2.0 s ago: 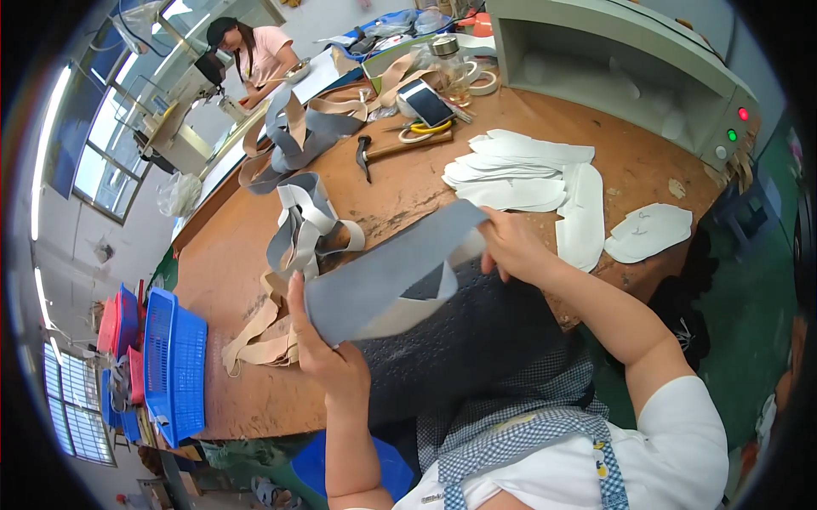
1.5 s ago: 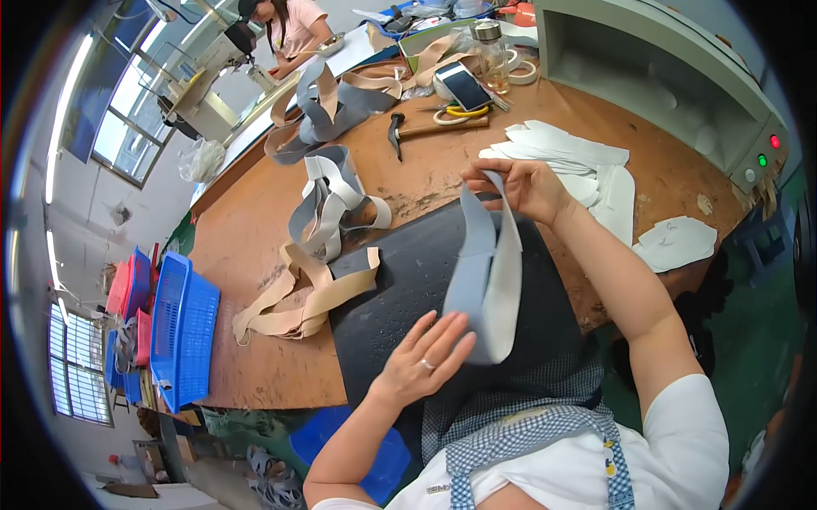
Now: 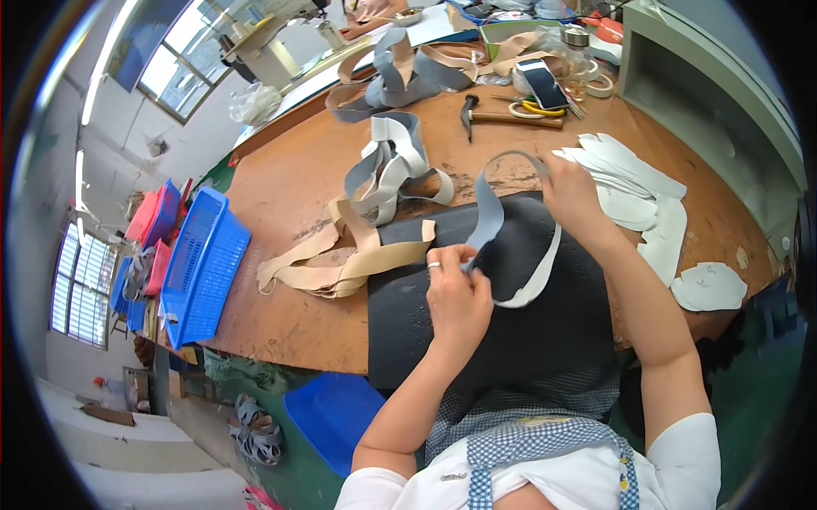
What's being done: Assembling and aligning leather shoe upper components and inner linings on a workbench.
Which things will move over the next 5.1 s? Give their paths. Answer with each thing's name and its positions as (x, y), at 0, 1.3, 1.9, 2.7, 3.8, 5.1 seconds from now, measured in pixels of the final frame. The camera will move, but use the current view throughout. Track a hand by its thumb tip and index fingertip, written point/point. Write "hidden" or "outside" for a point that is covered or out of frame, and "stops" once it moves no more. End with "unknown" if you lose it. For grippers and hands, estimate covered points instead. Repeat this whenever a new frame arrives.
blue-gray leather upper loop: (492, 227) (509, 231) (509, 231) (509, 231) (509, 231) (533, 291)
tan lining strip: (373, 261) (480, 289) (565, 297) (571, 289) (613, 335) (507, 300)
left hand: (476, 271)/(469, 254) (470, 290)/(459, 249) (532, 335)/(530, 320) (543, 340)/(534, 326) (502, 327)/(499, 290) (501, 336)/(503, 320)
right hand: (544, 174)/(540, 158) (506, 269)/(485, 258) (580, 324)/(562, 344) (585, 301)/(570, 327) (641, 352)/(609, 346) (535, 314)/(522, 304)

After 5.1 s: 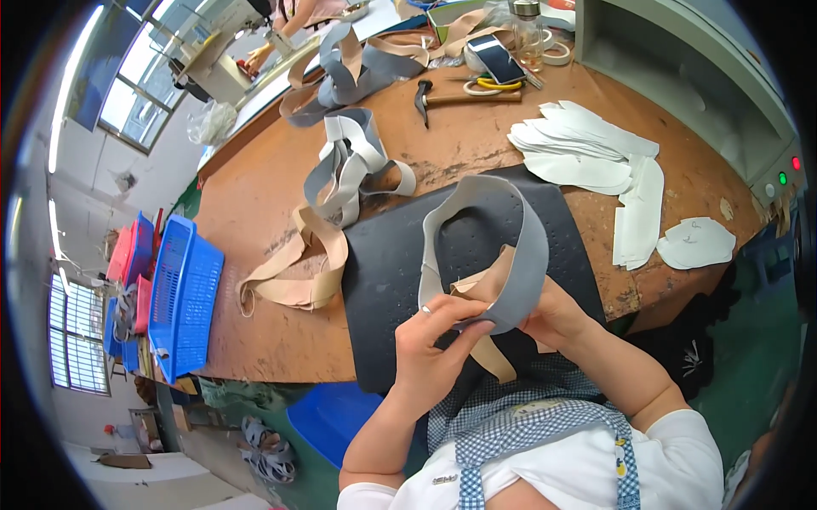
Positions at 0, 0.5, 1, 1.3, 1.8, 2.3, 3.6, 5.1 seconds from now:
blue-gray leather upper loop: (511, 274) (519, 279) (516, 276) (516, 275) (515, 273) (518, 272) (494, 281) (463, 236)
tan lining strip: (485, 287) (491, 286) (488, 283) (488, 281) (483, 281) (504, 334) (504, 330) (424, 246)
left hand: (483, 326)/(482, 310) (484, 319)/(475, 298) (485, 318)/(475, 294) (483, 316)/(474, 295) (478, 314)/(471, 309) (493, 325)/(492, 313) (479, 315)/(479, 304) (453, 312)/(454, 296)
right hand: (515, 299)/(500, 290) (518, 305)/(505, 286) (517, 304)/(500, 285) (515, 305)/(499, 285) (522, 294)/(520, 256) (516, 286)/(510, 273) (504, 261)/(493, 248) (503, 249)/(496, 192)

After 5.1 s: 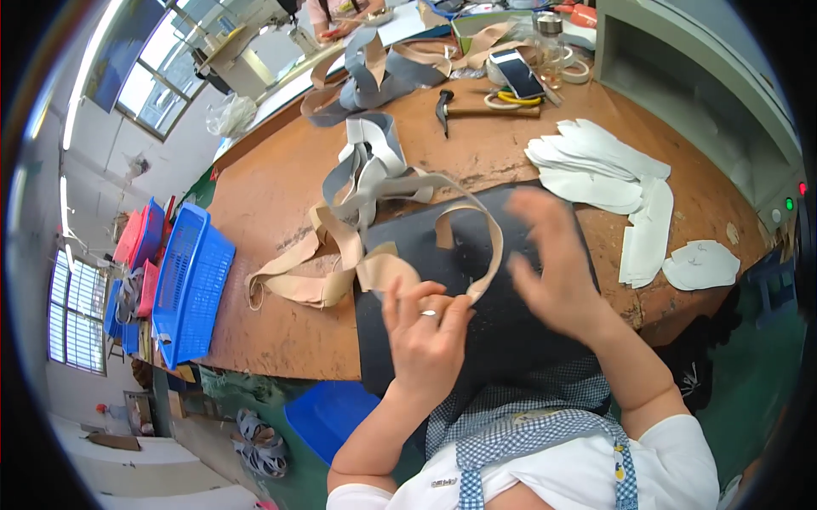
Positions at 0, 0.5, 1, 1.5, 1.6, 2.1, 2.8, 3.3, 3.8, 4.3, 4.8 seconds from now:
blue-gray leather upper loop: (479, 242) (478, 262) (446, 283) (440, 289) (439, 292) (443, 291) (434, 291) (449, 284) (454, 291) (450, 295) (448, 298)
tan lining strip: (440, 249) (521, 245) (489, 261) (482, 264) (482, 264) (482, 266) (486, 277) (499, 272) stops
left hand: (464, 316)/(466, 301) (457, 300)/(463, 289) (458, 303)/(468, 275) (464, 327)/(460, 306) (466, 324)/(461, 304) (432, 321)/(459, 309) (465, 333)/(458, 317) (467, 328)/(461, 312) (478, 334)/(472, 321) (464, 327)/(460, 316) (455, 320)/(452, 309)
right hand: (517, 258)/(515, 202) (508, 320)/(517, 297) (497, 343)/(502, 328) (488, 347)/(496, 333) (487, 350)/(495, 334) (487, 345)/(498, 334) (479, 356)/(488, 344) (488, 351)/(504, 343) (495, 336)/(500, 338) (493, 346)/(497, 346) (490, 347)/(483, 330)

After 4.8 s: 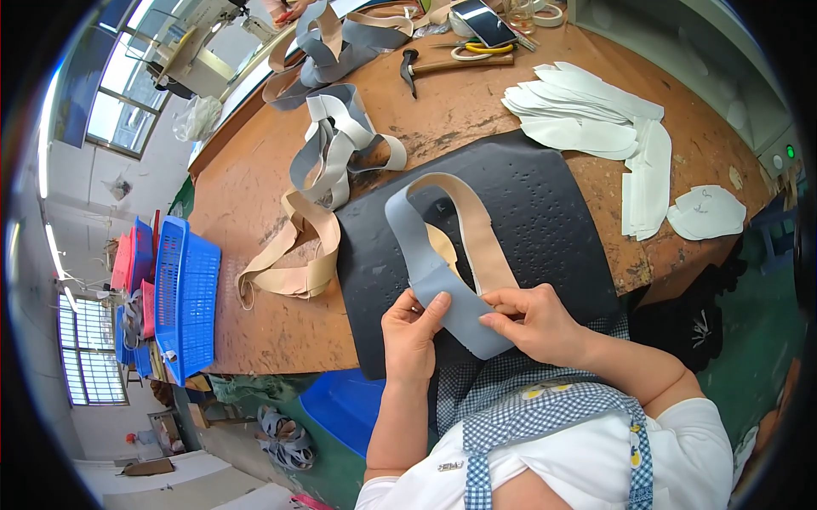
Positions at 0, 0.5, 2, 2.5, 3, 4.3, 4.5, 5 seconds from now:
blue-gray leather upper loop: (434, 274) (440, 284) (421, 247) (431, 255) (448, 261) (502, 298) (501, 297) (507, 288)
tan lining strip: (481, 245) (471, 249) (452, 298) (449, 301) (496, 288) (562, 278) (556, 279) (563, 276)
left hand: (445, 296)/(440, 285) (436, 295)/(433, 288) (526, 310)/(518, 289) (502, 302)/(509, 287) (492, 309)/(499, 280) (518, 330)/(517, 297) (503, 330)/(521, 291) (510, 322)/(540, 276)
right hand: (485, 322)/(476, 304) (479, 327)/(463, 292) (541, 333)/(538, 328) (539, 296)/(537, 275) (547, 278)/(544, 256) (569, 275)/(573, 264) (572, 270)/(574, 264) (571, 272)/(580, 265)

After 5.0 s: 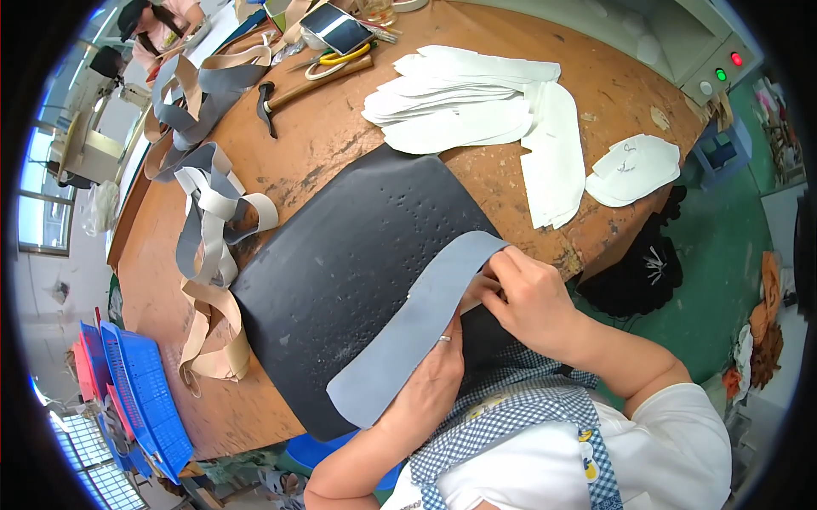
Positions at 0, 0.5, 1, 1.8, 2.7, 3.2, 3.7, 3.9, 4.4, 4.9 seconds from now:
blue-gray leather upper loop: (415, 325) (411, 318) (408, 317) (383, 301) (343, 288) (347, 296) (342, 297) (356, 264) (427, 208) (450, 181)
tan lining strip: (475, 293) (483, 280) (484, 280) (448, 287) (360, 328) (347, 333) (346, 333) (372, 321) (462, 214) (475, 202)
left hand: (432, 355)/(449, 300) (443, 347)/(454, 295) (450, 340)/(465, 288) (445, 347)/(431, 295) (315, 360)/(312, 333) (396, 366)/(387, 334) (413, 353)/(405, 329) (415, 350)/(407, 327) (410, 318)/(406, 284) (412, 313)/(415, 286)
right hand: (483, 287)/(491, 278) (502, 271)/(512, 274) (498, 269)/(511, 269) (458, 271)/(446, 251) (464, 314)/(440, 293) (454, 312)/(442, 303) (445, 313)/(433, 305) (458, 249)/(445, 240) (483, 190)/(483, 174) (440, 287)/(432, 261)

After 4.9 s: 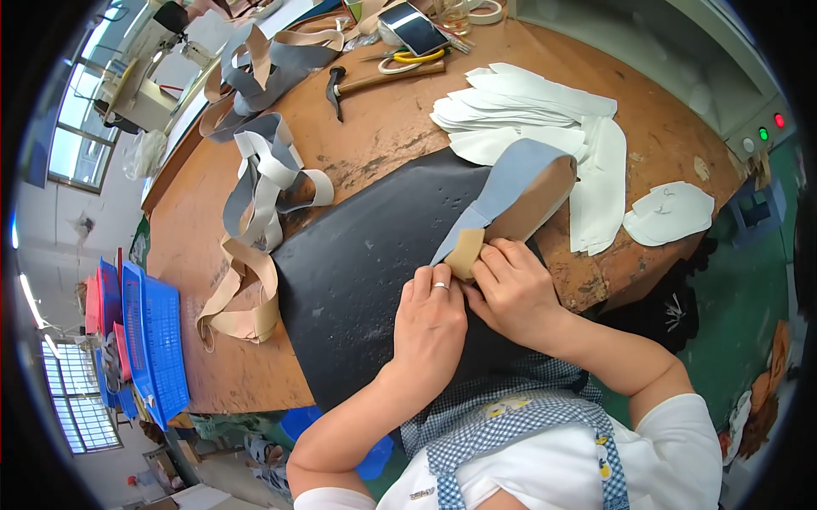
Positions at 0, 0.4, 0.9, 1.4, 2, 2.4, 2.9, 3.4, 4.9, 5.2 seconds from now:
blue-gray leather upper loop: (504, 194) (467, 208) (486, 205) (487, 197) (469, 208) (475, 207) (467, 200) (464, 200) (464, 213) (463, 215)
tan lining strip: (523, 217) (522, 217) (529, 217) (512, 230) (507, 234) (514, 228) (500, 241) (495, 243) (489, 251) (489, 253)
left hand: (447, 308)/(455, 284) (426, 307)/(426, 276) (456, 295)/(463, 275) (465, 290)/(463, 272) (463, 267)/(457, 273) (471, 279)/(460, 279) (456, 271)/(447, 279) (456, 271)/(448, 281) (450, 274)/(442, 285) (453, 275)/(444, 288)
right hand: (477, 290)/(476, 263) (510, 254)/(511, 243) (524, 257)/(517, 244) (491, 272)/(487, 254) (499, 306)/(483, 279) (503, 291)/(485, 260) (503, 293)/(488, 262) (501, 298)/(474, 264) (507, 298)/(483, 266) (487, 310)/(466, 268)

